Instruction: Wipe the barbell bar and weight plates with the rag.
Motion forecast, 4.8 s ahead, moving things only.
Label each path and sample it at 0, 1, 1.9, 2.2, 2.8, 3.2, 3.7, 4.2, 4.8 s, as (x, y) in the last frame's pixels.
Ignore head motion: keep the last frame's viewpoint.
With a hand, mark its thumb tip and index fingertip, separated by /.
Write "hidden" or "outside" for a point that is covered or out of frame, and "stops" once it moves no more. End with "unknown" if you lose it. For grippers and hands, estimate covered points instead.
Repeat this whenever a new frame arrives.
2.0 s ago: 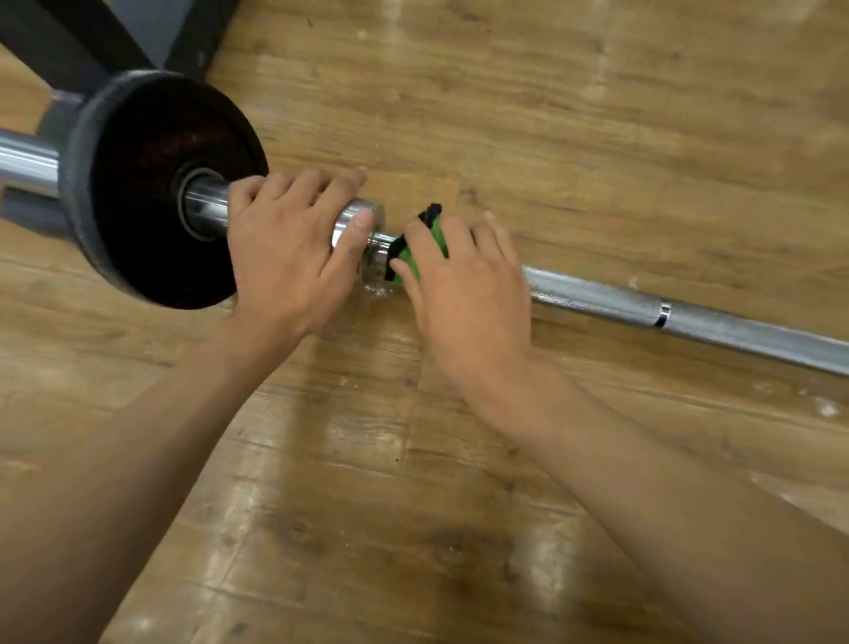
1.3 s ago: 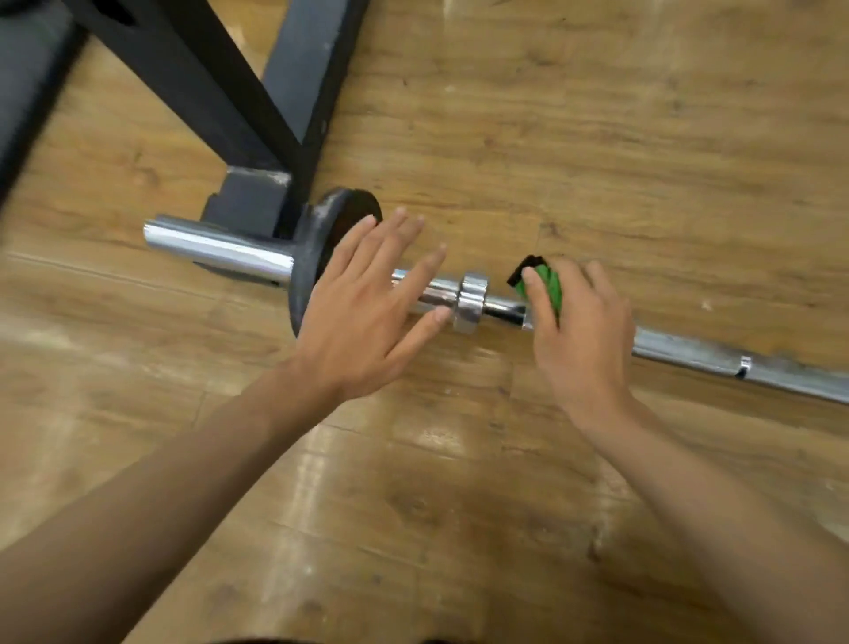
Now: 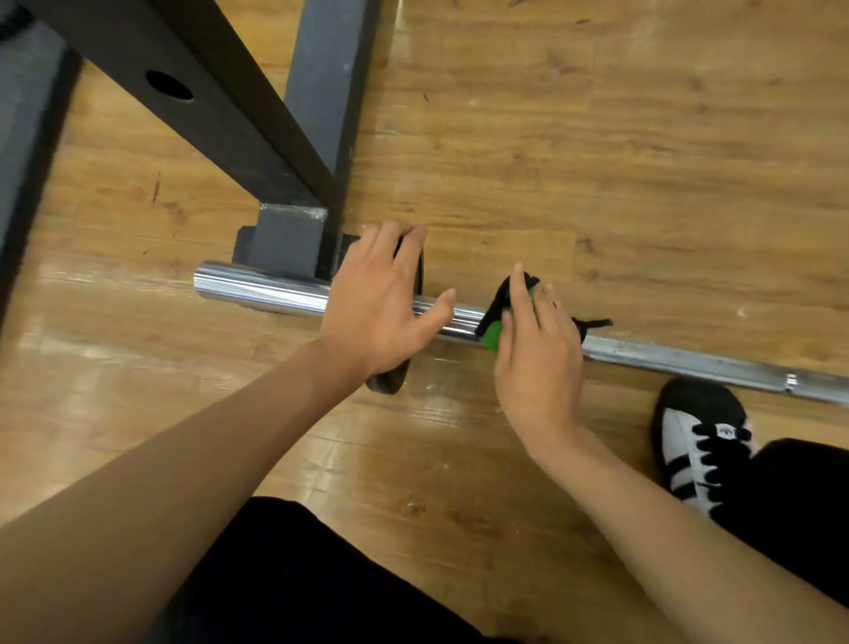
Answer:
green rag with black trim: (507, 319) (473, 369) (426, 374) (426, 357) (424, 308) (430, 284) (484, 271) (436, 259) (426, 322)
chrome barbell with small black plates: (511, 335) (492, 396) (479, 392) (479, 376) (484, 344) (494, 308) (511, 278) (506, 290) (465, 367)
left hand: (448, 287)/(412, 231) (435, 387)/(417, 309) (434, 372)/(418, 303) (418, 350)/(401, 292) (440, 303)/(412, 240) (430, 270)/(413, 209) (446, 221)/(431, 173) (439, 249)/(429, 198) (427, 332)/(420, 274)
right hand: (508, 317)/(519, 276) (499, 346)/(501, 376) (450, 383)/(446, 351) (435, 365)/(438, 339) (438, 303)/(443, 301) (442, 295)/(441, 248) (447, 286)/(453, 243) (443, 267)/(450, 223) (429, 329)/(439, 343)

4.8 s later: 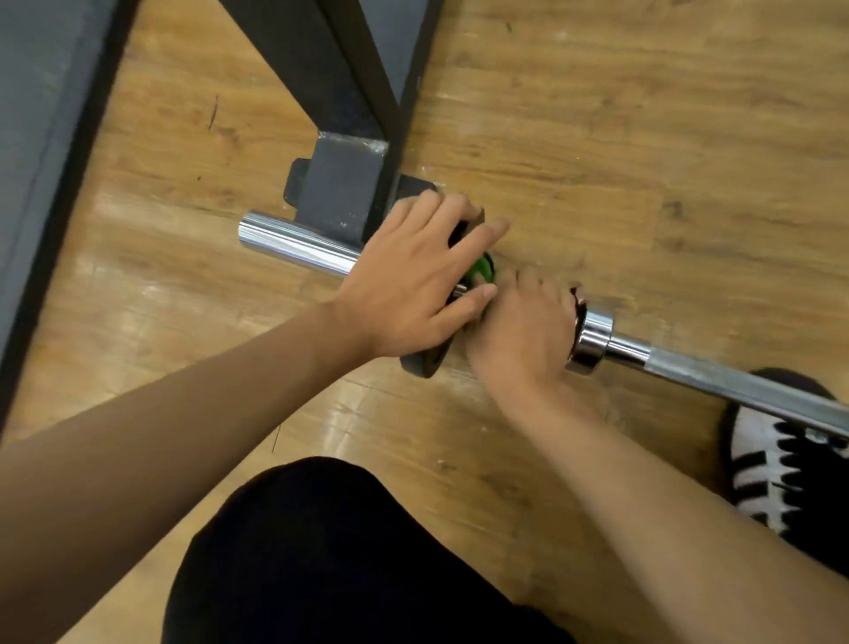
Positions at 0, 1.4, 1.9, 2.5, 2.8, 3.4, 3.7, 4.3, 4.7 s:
green rag with black trim: (486, 272) (499, 276) (461, 221) (369, 206) (379, 211) (344, 235) (368, 276) (389, 276) (373, 283)
chrome barbell with small black plates: (531, 321) (529, 313) (493, 296) (355, 242) (355, 242) (390, 283) (364, 306) (327, 311) (307, 351)
left hand: (494, 277)/(490, 214) (490, 274)/(481, 195) (376, 271)/(361, 193) (332, 249)/(342, 200) (374, 225)/(362, 218) (421, 244)/(412, 252) (397, 279)/(377, 256) (406, 251)/(370, 264) (409, 279)/(404, 274)
right hand: (489, 279)/(495, 298) (500, 310)/(508, 259) (453, 243)/(483, 214) (383, 238)/(389, 178) (385, 198)/(404, 151) (421, 273)/(431, 197) (396, 293)/(402, 216) (416, 250)/(420, 198) (404, 293)/(399, 244)

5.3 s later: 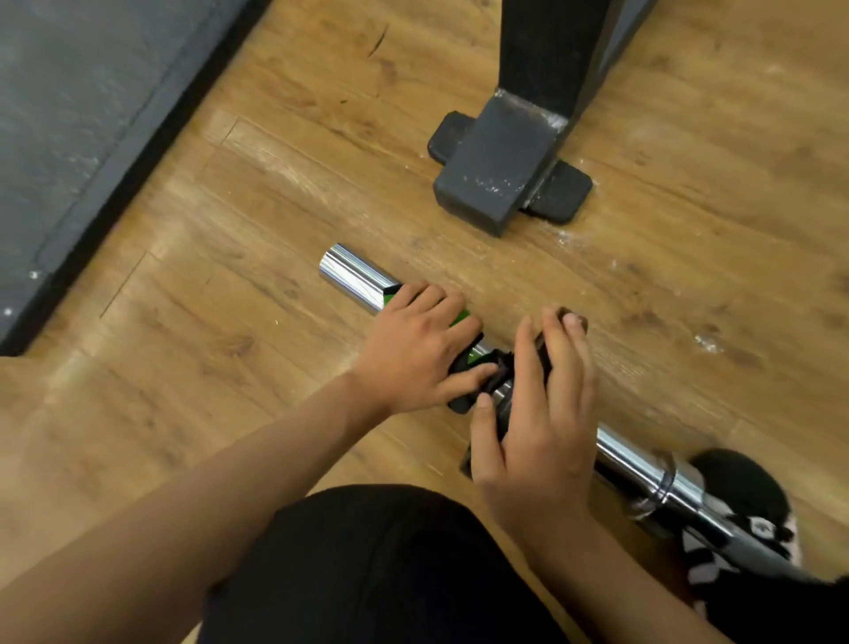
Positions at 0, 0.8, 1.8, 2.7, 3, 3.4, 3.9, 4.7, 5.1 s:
green rag with black trim: (462, 348) (448, 272) (455, 283) (440, 343) (504, 295) (509, 291) (424, 354) (366, 426) (371, 432)
chrome barbell with small black plates: (557, 422) (557, 348) (578, 352) (529, 423) (578, 361) (596, 359) (527, 403) (471, 511) (469, 512)
left hand: (493, 355)/(459, 328) (480, 290)/(452, 251) (479, 242)/(439, 257) (457, 320)/(427, 324) (530, 311)/(511, 291) (537, 311)/(517, 279) (447, 340)/(413, 324) (388, 409)/(353, 406) (390, 419)/(365, 407)
right hand: (493, 389)/(535, 319) (572, 297)/(586, 247) (537, 318)/(555, 258) (496, 393)/(490, 327) (574, 267)/(540, 238) (566, 278)/(538, 249) (457, 491)/(419, 459) (472, 533)/(434, 454) (470, 564)/(424, 499)

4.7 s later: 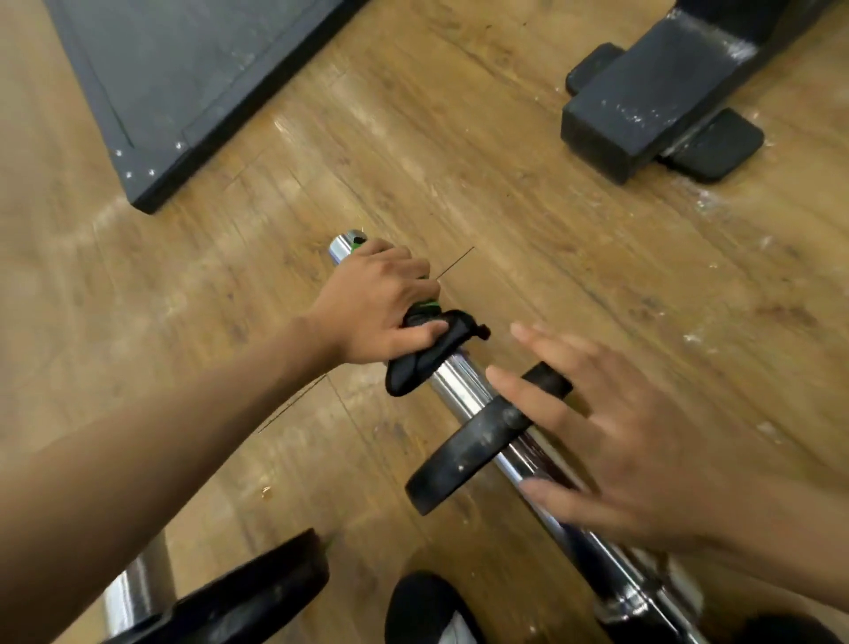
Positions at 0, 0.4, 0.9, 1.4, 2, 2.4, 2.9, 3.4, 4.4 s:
green rag with black trim: (422, 332) (426, 339) (467, 363) (528, 399) (557, 360) (542, 312) (493, 359) (485, 350) (456, 347)
chrome barbell with small black plates: (511, 451) (508, 453) (511, 451) (555, 478) (555, 478) (555, 478) (555, 478) (521, 448) (521, 432)
right hand: (511, 456)/(493, 353) (499, 486)/(469, 392) (551, 441)/(526, 349) (691, 347)/(681, 266) (641, 390)/(599, 322) (681, 357)/(656, 306) (596, 384)/(557, 325) (520, 460)/(483, 378) (527, 439)/(472, 401)

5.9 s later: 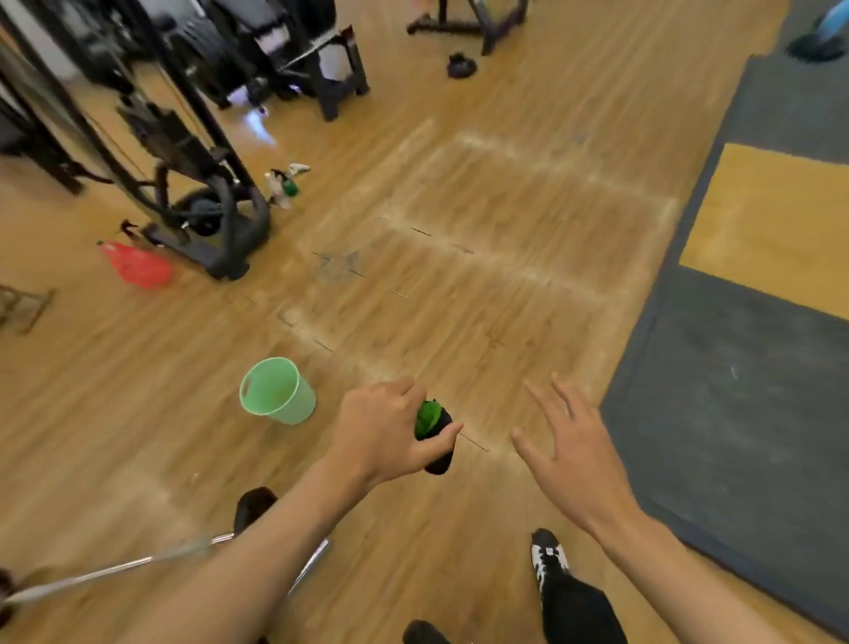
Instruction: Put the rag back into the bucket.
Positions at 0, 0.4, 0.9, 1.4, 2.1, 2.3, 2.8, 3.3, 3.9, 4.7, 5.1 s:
green rag with black trim: (432, 430) (424, 327) (312, 267) (203, 201) (120, 275) (122, 294) (194, 329) (242, 362) (266, 389) stops
left hand: (455, 420)/(405, 423) (438, 322)/(407, 323) (304, 253)/(293, 273) (184, 193)/(187, 213) (105, 275)/(122, 286) (110, 297)/(126, 305) (198, 327)/(185, 339) (252, 366)/(255, 357) (267, 376)/(273, 406) (285, 371)/(284, 386) (284, 366)/(283, 375)
right hand: (512, 427)/(524, 372) (458, 304)/(454, 280) (333, 243)/(332, 239) (205, 178)/(205, 182) (120, 261)/(115, 276) (120, 293)/(118, 305) (186, 341)/(180, 338) (239, 358)/(238, 363) (246, 388)/(245, 395) (237, 384)/(244, 402) (240, 393)/(234, 412)

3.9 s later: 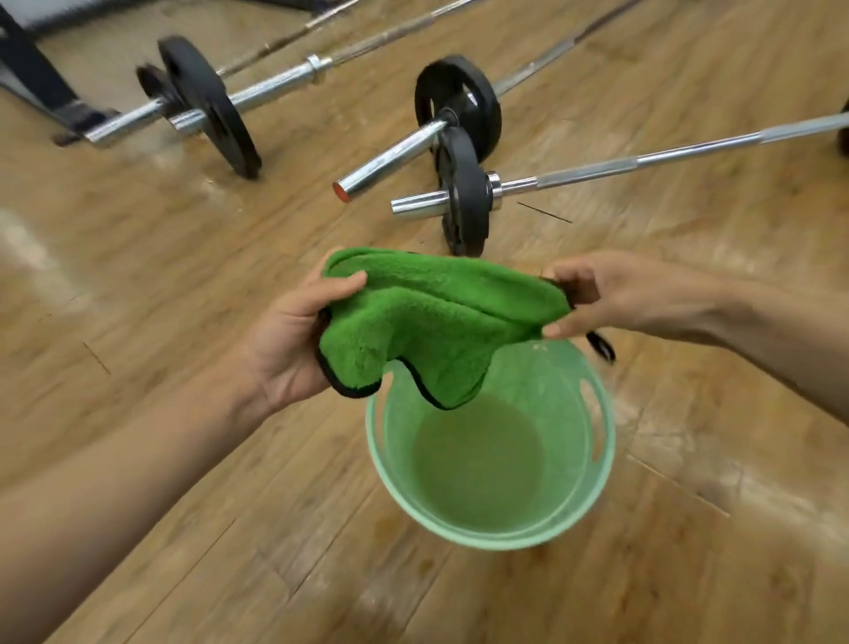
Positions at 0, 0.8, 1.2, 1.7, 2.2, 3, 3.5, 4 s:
green rag with black trim: (438, 319) (425, 336) (453, 356) (455, 341) (456, 339) (462, 393) (560, 373) (597, 401)
left hand: (381, 288)/(397, 265) (312, 323)/(329, 281) (330, 367)/(310, 297) (341, 361)/(318, 298) (308, 302)/(306, 349) (420, 399)/(396, 382) (500, 369)/(497, 319) (573, 386)/(564, 365)
right hand: (542, 339)/(540, 324) (556, 302)/(528, 300) (565, 335)/(558, 283) (569, 311)/(561, 263) (579, 257)/(569, 286) (483, 348)/(448, 330) (622, 361)/(620, 326) (637, 413)/(624, 374)

